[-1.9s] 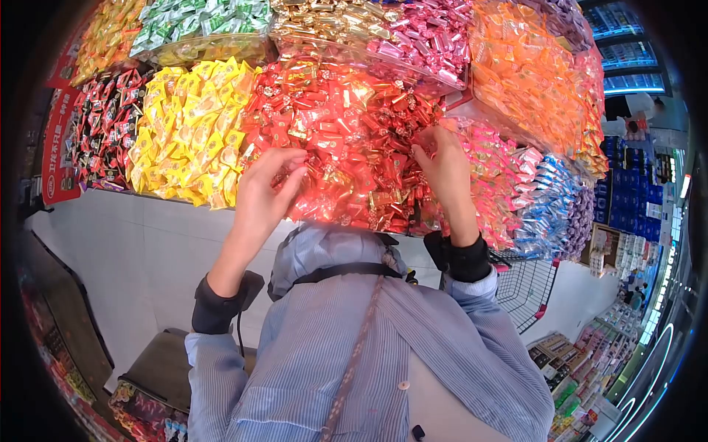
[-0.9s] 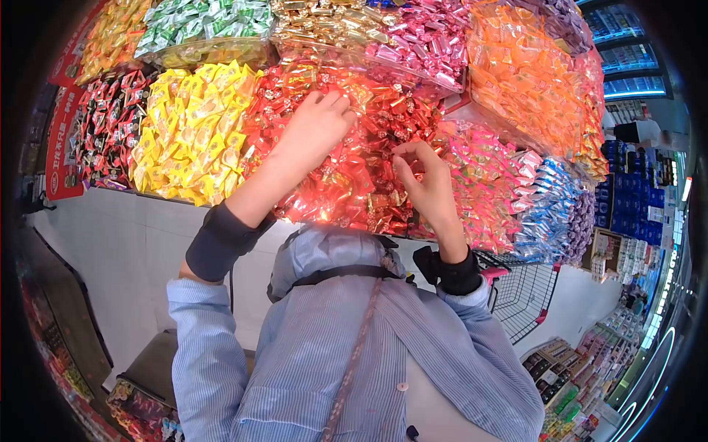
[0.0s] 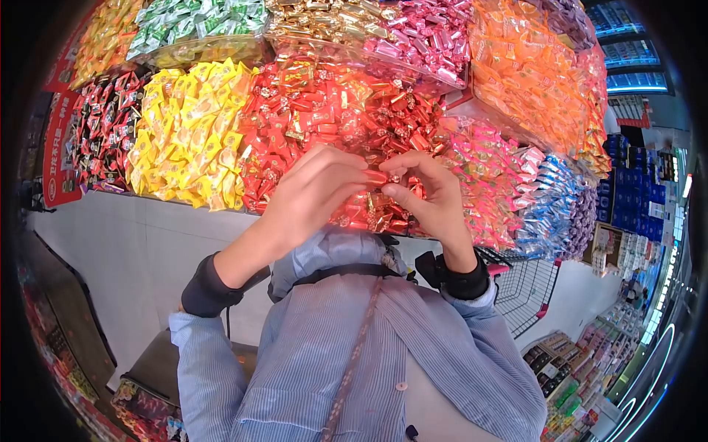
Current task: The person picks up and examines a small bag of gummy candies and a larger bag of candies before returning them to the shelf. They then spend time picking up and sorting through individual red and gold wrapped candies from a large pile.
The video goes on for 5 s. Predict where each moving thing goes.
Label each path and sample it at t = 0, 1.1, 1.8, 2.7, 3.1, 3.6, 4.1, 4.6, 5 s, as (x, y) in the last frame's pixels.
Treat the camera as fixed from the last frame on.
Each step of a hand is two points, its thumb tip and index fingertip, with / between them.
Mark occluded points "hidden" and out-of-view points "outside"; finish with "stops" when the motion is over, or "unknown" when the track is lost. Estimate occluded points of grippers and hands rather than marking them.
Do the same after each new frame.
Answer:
shiny red wrapped candy: (375, 177) (423, 149) hidden hidden hidden hidden hidden hidden hidden
red wrapped candy: hidden hidden hidden (371, 171) (362, 191) (357, 198) (348, 211) (348, 218) (276, 174)
left hand: (357, 189)/(362, 176) (305, 164)/(301, 149) (312, 126)/(315, 111) (362, 196)/(360, 177) (347, 198)/(350, 182) (341, 209)/(341, 198) (335, 223)/(330, 211) (344, 225)/(339, 209) (281, 179)/(276, 163)
right hand: (383, 189)/(383, 167) (425, 150)/(437, 141) (415, 154)/(416, 143) (379, 161)/(375, 161) (371, 195)/(372, 185) (363, 200)/(367, 195) (360, 208)/(362, 206) (367, 220)/(366, 220) (407, 206)/(402, 203)

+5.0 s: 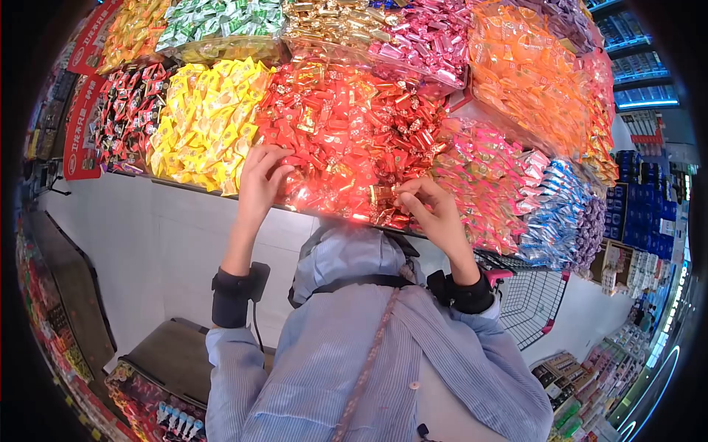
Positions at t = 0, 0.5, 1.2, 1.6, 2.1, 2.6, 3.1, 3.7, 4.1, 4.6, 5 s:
red wrapped candy: hidden hidden (348, 134) (414, 191) (401, 191) (276, 152) hidden hidden hidden hidden hidden
gold and red wrapped candy: hidden hidden hidden hidden hidden hidden hidden (297, 172) (343, 182) (387, 194) (315, 67)
left hand: (290, 167)/(286, 151) (287, 169)/(282, 156) (349, 146)/(345, 129) (413, 209)/(404, 182) (401, 202)/(397, 181) (269, 161)/(268, 147) (273, 161)/(270, 145) (285, 182)/(283, 173) (327, 192)/(327, 181) (388, 200)/(388, 186) (316, 66)/(310, 56)
right hand: (404, 195)/(400, 192) (409, 198)/(405, 195) (424, 199)/(418, 195) (423, 183)/(418, 179) (411, 188)/(411, 181) (415, 180)/(410, 174) (412, 183)/(406, 178) (406, 185)/(400, 179) (410, 187)/(403, 180) (400, 195)/(399, 186) (415, 184)/(409, 171)

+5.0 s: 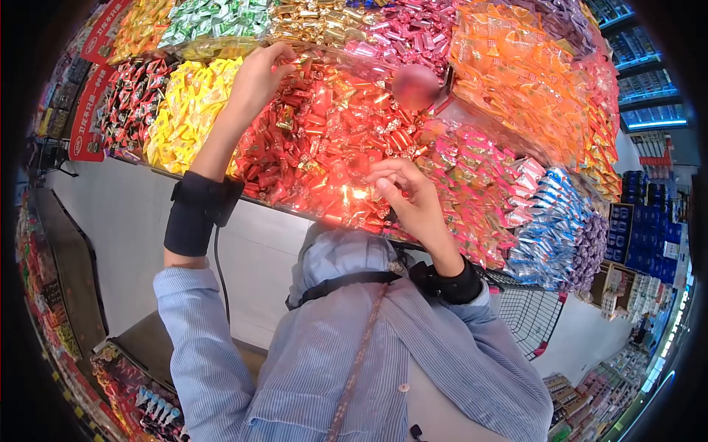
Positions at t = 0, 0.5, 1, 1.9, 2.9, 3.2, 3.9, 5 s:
gold and red wrapped candy: hidden hidden hidden (358, 189) (238, 84) hidden hidden hidden
left hand: (292, 65)/(288, 55) (292, 90)/(277, 83) (281, 114)/(272, 95) (347, 197)/(351, 169) (239, 89)/(233, 83) (260, 76)/(257, 76) (277, 102)/(279, 95) (269, 145)/(275, 138)
right hand: (379, 182)/(373, 168) (398, 181)/(391, 170) (394, 186)/(388, 177) (374, 200)/(376, 197) (346, 168)/(341, 165) (337, 158)/(332, 154) (323, 142)/(319, 137) (294, 157)/(297, 138)

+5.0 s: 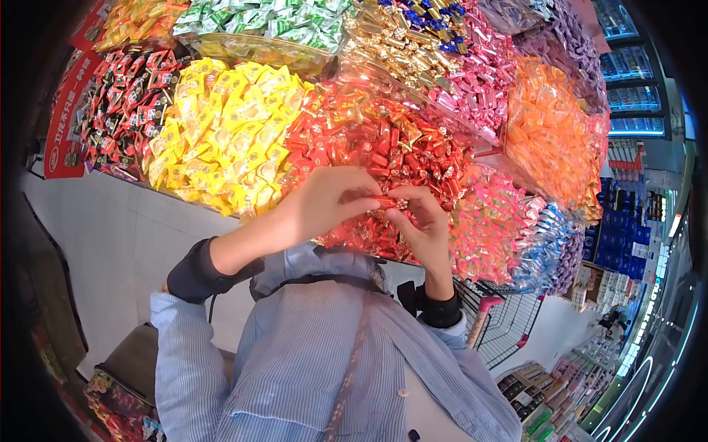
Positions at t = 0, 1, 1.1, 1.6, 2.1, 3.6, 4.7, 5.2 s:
shiny red wrapped candy: (386, 202) (394, 197) (444, 177) (452, 182) hidden hidden hidden hidden
left hand: (375, 205)/(374, 194) (352, 209)/(358, 195) (346, 201)/(351, 186) (337, 197)/(341, 185) (338, 194)/(343, 184) (287, 202)/(283, 186) (294, 193)/(289, 178) (292, 216)/(280, 205)
right hand: (386, 212)/(391, 193) (399, 208)/(410, 194) (442, 186)/(454, 180) (450, 184)/(461, 179) (434, 205)/(442, 206) (397, 211)/(394, 201) (414, 210)/(410, 203) (407, 212)/(404, 205)

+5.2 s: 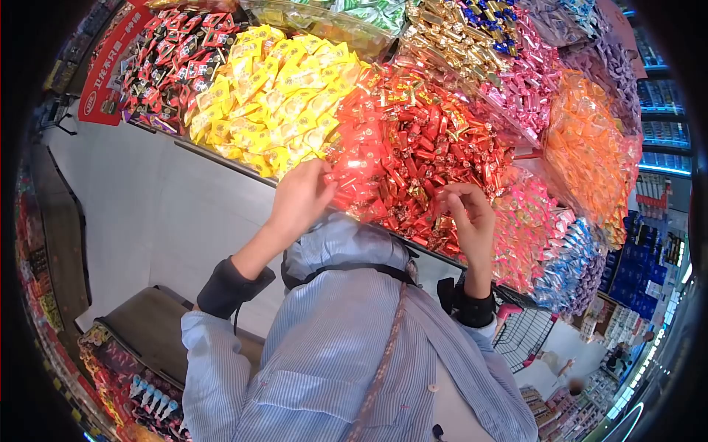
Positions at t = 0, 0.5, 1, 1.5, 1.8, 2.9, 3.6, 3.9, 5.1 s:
red wrapped candy: (331, 178) (299, 153) (406, 186) (404, 199) (407, 189) hidden hidden hidden hidden
gold and red wrapped candy: hidden hidden hidden hidden hidden hidden (432, 142) (440, 159) (444, 104)
left hand: (335, 184)/(324, 172) (293, 156)/(286, 150) (390, 205)/(389, 184) (391, 213)/(391, 194) (386, 193)/(387, 180) (401, 130)/(400, 126) (422, 128)/(422, 124) (424, 147)/(428, 142) (385, 170)/(392, 155)
right hand: (450, 195)/(448, 188) (445, 196)/(442, 188) (414, 187)/(406, 180) (414, 198)/(411, 189) (423, 191)/(415, 183) (460, 189)/(454, 179) (463, 186)/(456, 176) (458, 190)/(455, 176) (444, 101)/(449, 98)

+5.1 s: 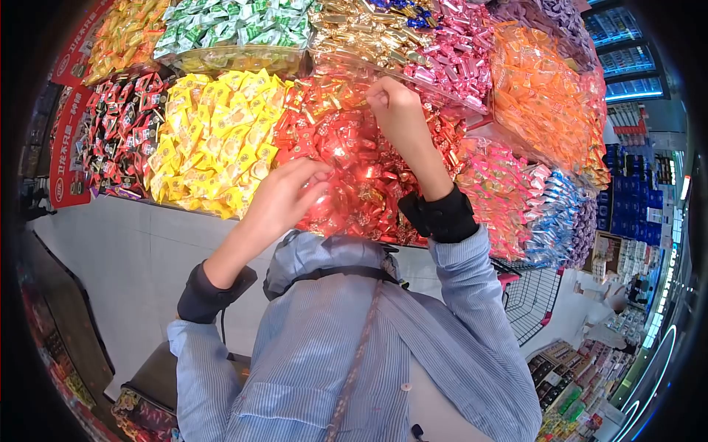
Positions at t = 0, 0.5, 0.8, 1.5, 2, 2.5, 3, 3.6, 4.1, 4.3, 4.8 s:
shiny red wrapped candy: hidden hidden hidden (371, 163) (446, 159) (455, 154) hidden hidden hidden hidden hidden
gold and red wrapped candy: hidden hidden hidden hidden hidden hidden hidden hidden (426, 226) (420, 222) (409, 205)
left hand: (323, 186)/(326, 170) (331, 133)/(332, 121) (336, 121)/(334, 115) (344, 175)/(339, 173) (336, 201)/(338, 190) (322, 208)/(323, 199) (363, 208)/(365, 197) (378, 204)/(378, 192) (411, 229)/(424, 212) (407, 223)/(423, 204) (396, 194)/(397, 188)
right hand: (369, 97)/(374, 93) (381, 111)/(391, 105) (389, 139)/(394, 135) (396, 175)/(389, 159) (442, 163)/(449, 158) (448, 154)/(454, 148) (437, 204)/(437, 198) (443, 207)/(440, 201) (435, 222)/(425, 224) (425, 226)/(421, 224) (411, 218)/(414, 217)

